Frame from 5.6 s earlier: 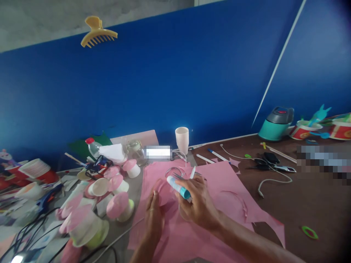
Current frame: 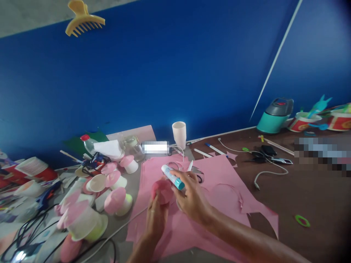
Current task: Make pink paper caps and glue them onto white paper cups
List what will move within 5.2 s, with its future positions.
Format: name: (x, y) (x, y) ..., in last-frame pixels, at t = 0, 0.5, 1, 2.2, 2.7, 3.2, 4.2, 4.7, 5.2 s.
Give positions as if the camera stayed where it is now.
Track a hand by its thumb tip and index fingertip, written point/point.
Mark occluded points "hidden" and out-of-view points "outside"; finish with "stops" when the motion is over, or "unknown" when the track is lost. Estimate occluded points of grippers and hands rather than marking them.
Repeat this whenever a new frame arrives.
white and turquoise glue tube: (173, 178) (176, 172) (175, 173) (166, 193) (172, 184) (168, 186) (172, 184) (170, 197) (176, 182)
right hand: (177, 185)/(169, 173) (178, 181)/(172, 169) (183, 183)/(170, 170) (172, 197)/(159, 191) (174, 187)/(165, 180) (173, 188)/(164, 182) (176, 187)/(168, 183) (170, 198)/(165, 193) (175, 185)/(171, 182)

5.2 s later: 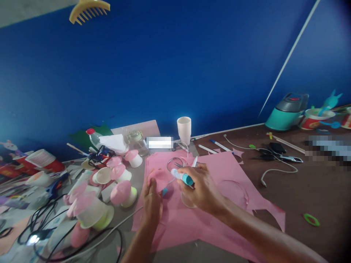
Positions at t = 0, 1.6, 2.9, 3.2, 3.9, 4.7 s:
white and turquoise glue tube: (182, 177) (184, 170) (174, 189) (175, 193) (177, 186) (171, 188)
pink paper cap: hidden (160, 180) (166, 185) (169, 183) (168, 182) (166, 184)
right hand: (181, 180)/(177, 176) (183, 171)/(181, 168) (182, 195)/(171, 198) (175, 194)/(172, 192) (174, 189)/(172, 183) (178, 192)/(166, 183)

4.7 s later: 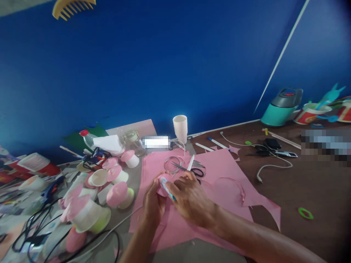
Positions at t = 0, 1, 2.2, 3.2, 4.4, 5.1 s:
white and turquoise glue tube: (167, 188) (174, 180) (178, 176) (169, 180) (173, 179) (173, 181)
left hand: (162, 177)/(164, 174) (152, 175)/(154, 168) (160, 175)/(163, 173) (161, 176)/(163, 172) stops
right hand: (174, 192)/(162, 183) (175, 184)/(169, 177) (173, 174)/(179, 177) (176, 187)/(164, 186) (171, 182)/(174, 178) (172, 181)/(170, 179)

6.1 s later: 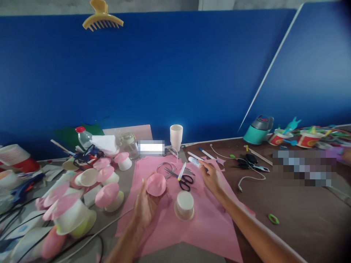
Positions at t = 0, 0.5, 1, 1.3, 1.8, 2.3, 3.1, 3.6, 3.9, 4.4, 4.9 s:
pink paper cap: (156, 185) (158, 185) (162, 190) (166, 203) (198, 193) (187, 201) (184, 201) (188, 192) (187, 194) (190, 204) (185, 199)
left hand: (148, 177)/(155, 170) (155, 180)/(158, 170) (155, 183)/(161, 176) (162, 188)/(169, 180) (153, 188)/(170, 181) (186, 220)/(182, 188) (187, 211)/(186, 191) (177, 202)/(177, 186) (172, 197)/(172, 184) (174, 192)/(172, 186) (178, 198)/(173, 183)
right hand: (201, 165)/(196, 160) (207, 171)/(204, 168) (200, 175)/(196, 171) (187, 231)/(182, 187) (197, 204)/(193, 183) (186, 217)/(181, 192) (191, 184)/(190, 189) (195, 184)/(199, 189) (193, 186)/(197, 188) (190, 187)/(189, 184) (189, 190)/(192, 183)

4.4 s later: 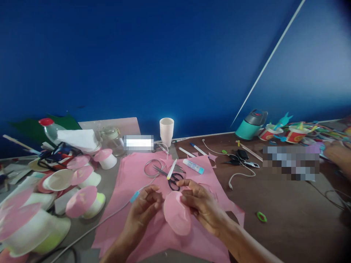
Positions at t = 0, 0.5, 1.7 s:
pink paper cap: (177, 213) (173, 205) (173, 200)
left hand: (160, 198)/(159, 190) (165, 205)/(160, 186) (162, 200)/(158, 188)

